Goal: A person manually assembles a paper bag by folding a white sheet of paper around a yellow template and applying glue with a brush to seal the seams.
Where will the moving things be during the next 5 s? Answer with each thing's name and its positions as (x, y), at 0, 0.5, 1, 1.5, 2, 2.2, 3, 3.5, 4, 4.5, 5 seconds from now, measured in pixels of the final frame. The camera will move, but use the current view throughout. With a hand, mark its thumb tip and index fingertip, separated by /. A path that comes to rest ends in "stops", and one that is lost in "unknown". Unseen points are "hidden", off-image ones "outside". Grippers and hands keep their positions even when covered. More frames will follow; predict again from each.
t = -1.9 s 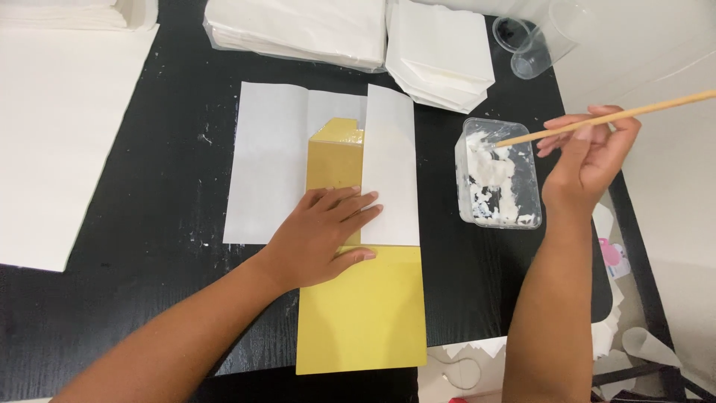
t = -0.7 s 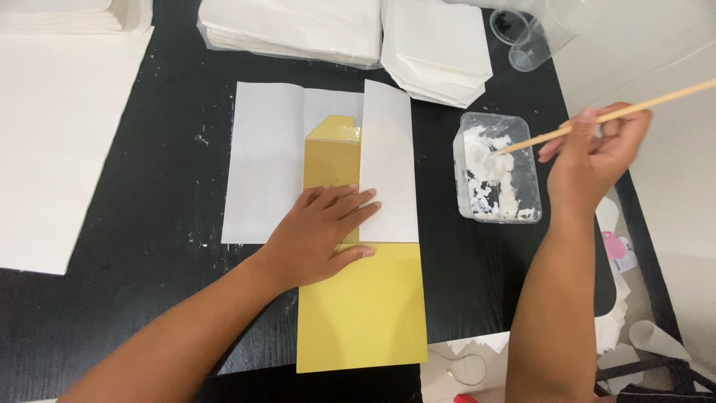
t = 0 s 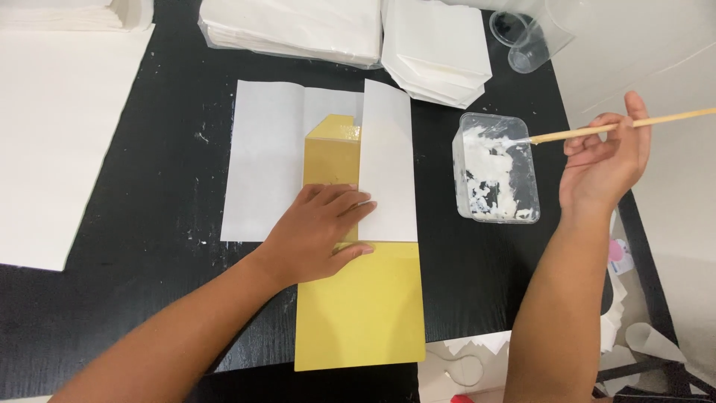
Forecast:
wooden glue brush: (626, 124) (612, 127) (456, 111) (316, 83) (294, 80) (293, 85) (285, 107) (280, 127) stops
left hand: (371, 248)/(372, 208) (366, 228)/(363, 200) (369, 228)/(362, 181) (358, 225)/(358, 182) (354, 227)/(352, 186) (352, 226)/(350, 184) (352, 230)/(341, 201) (357, 224)/(345, 223) (354, 227)/(346, 226) (359, 224)/(347, 227) (360, 226)/(344, 223)
right hand: (625, 118)/(631, 94) (609, 115)/(619, 107) (448, 99)/(461, 93) (273, 111)/(283, 87) (252, 112)/(269, 102) (251, 114)/(267, 107) (237, 146)/(251, 136) (233, 164)/(248, 156) (230, 169)/(239, 163) stops

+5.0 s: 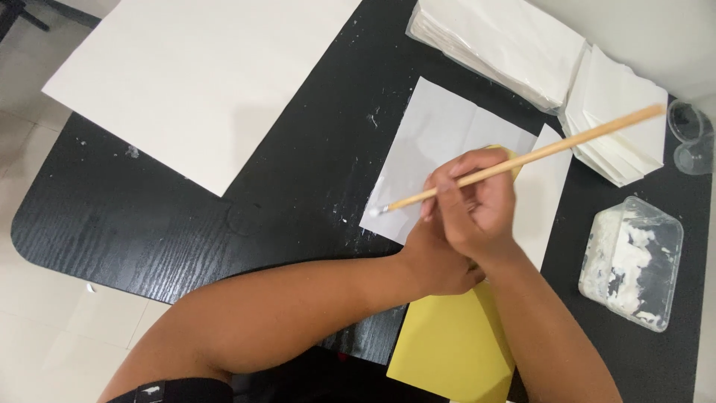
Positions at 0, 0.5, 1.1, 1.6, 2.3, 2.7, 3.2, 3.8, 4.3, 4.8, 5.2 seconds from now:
wooden glue brush: (518, 161) (547, 144) (543, 158) (548, 156) (542, 156) (542, 154) (532, 166) (527, 57) (513, 60) (557, 51) (512, 67)
left hand: (495, 266)/(466, 251) (489, 263)/(495, 218) (487, 263)/(491, 217) (487, 263)/(493, 216) (489, 263)/(495, 217) (488, 264)/(495, 217) (488, 264)/(487, 217) (492, 266)/(501, 215) stops
right hand: (445, 178)/(455, 173) (483, 150)/(503, 126) (467, 165)/(480, 146) (478, 152)/(494, 136) (475, 151)/(491, 137) (479, 145)/(494, 135) (460, 169)/(472, 161) (485, 63)/(495, 73) (471, 68)/(479, 73) (489, 62)/(495, 66) (452, 95)/(461, 97)

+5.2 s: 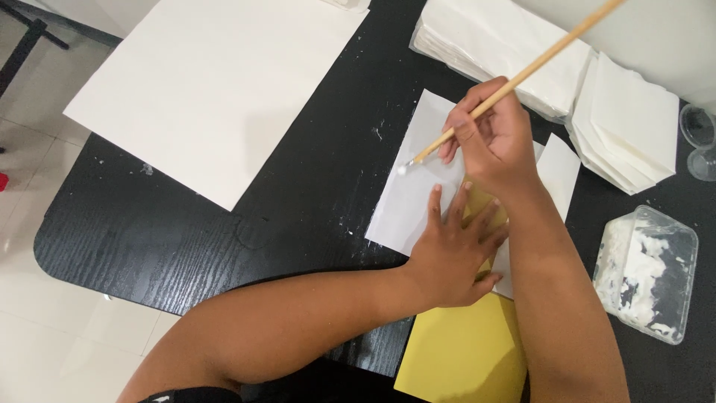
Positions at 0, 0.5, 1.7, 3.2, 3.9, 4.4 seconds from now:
wooden glue brush: (512, 84) (543, 76) (551, 75) (553, 89) (566, 78) (563, 74)
right hand: (453, 112)/(462, 113) (476, 87)/(483, 90) (489, 82)/(493, 86) (500, 79)/(501, 80) (508, 75)/(511, 80) (510, 75)/(514, 81)

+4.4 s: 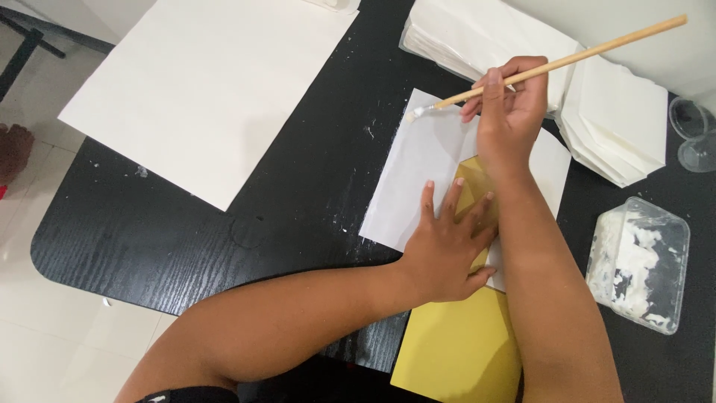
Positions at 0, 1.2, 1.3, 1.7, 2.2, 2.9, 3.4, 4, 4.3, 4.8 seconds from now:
wooden glue brush: (546, 67) (523, 81) (573, 99) outside outside outside (559, 87) (553, 75) (549, 80) (548, 87)
right hand: (495, 69)/(499, 75) (477, 71)/(478, 75) (522, 77)/(512, 81) outside outside outside (536, 83)/(542, 76) (506, 77)/(513, 72) (504, 78)/(513, 75) (503, 84)/(509, 83)

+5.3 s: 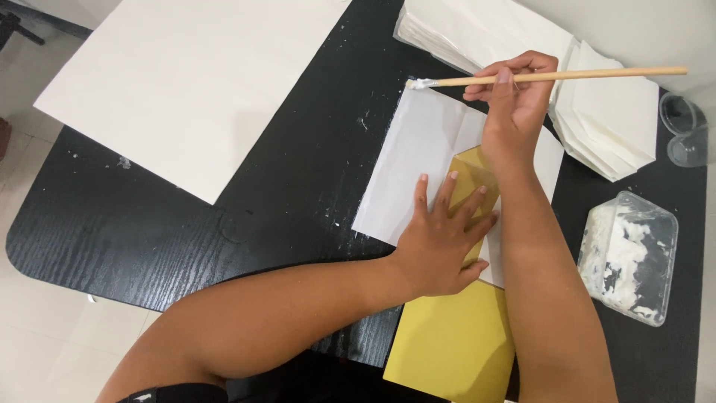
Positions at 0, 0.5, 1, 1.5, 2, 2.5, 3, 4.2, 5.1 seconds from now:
wooden glue brush: (546, 76) (539, 81) (539, 77) (536, 82) (536, 82) outside outside (687, 233) (687, 233)
left hand: (487, 265)/(494, 213) (488, 265)/(496, 213) (487, 265)/(495, 214) (486, 265)/(493, 215) (488, 265)/(496, 215) (489, 270)/(496, 218) (490, 271)/(499, 221) (490, 273)/(498, 223) (457, 124)/(457, 90)
right hand: (504, 69)/(509, 66) (499, 72)/(500, 71) (501, 69)/(502, 68) (491, 86)/(499, 80) (485, 93)/(492, 89) outside (684, 236)/outside (575, 216)/(574, 196) (519, 205)/(524, 173)

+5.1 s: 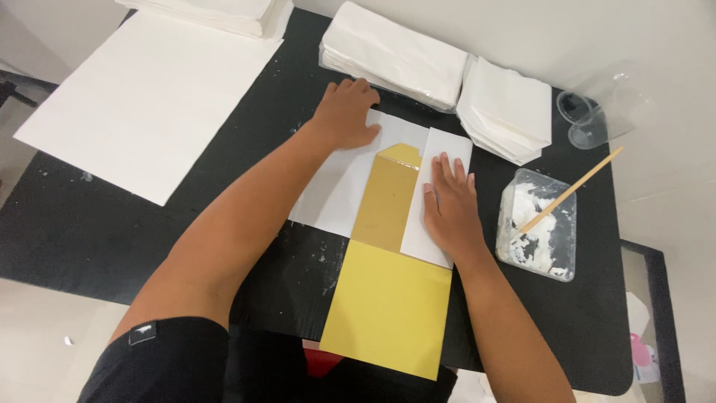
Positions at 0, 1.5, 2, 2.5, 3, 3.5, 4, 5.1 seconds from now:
creased white paper sheet: (384, 182) (385, 178) (391, 186) (418, 186) stops
left hand: (377, 127)/(375, 101) (336, 161)/(312, 116) (349, 235)/(295, 161) (384, 235)/(369, 174) (390, 232)/(383, 178) (402, 273)/(411, 219) (402, 298)/(407, 249) (430, 197)/(436, 170)
right hand: (428, 184)/(434, 160) (429, 182)/(434, 161) (432, 181)/(435, 160) (436, 187)/(435, 162) (436, 189)/(436, 161) (437, 189)/(441, 159) (435, 190)/(437, 160) (444, 184)/(442, 159)

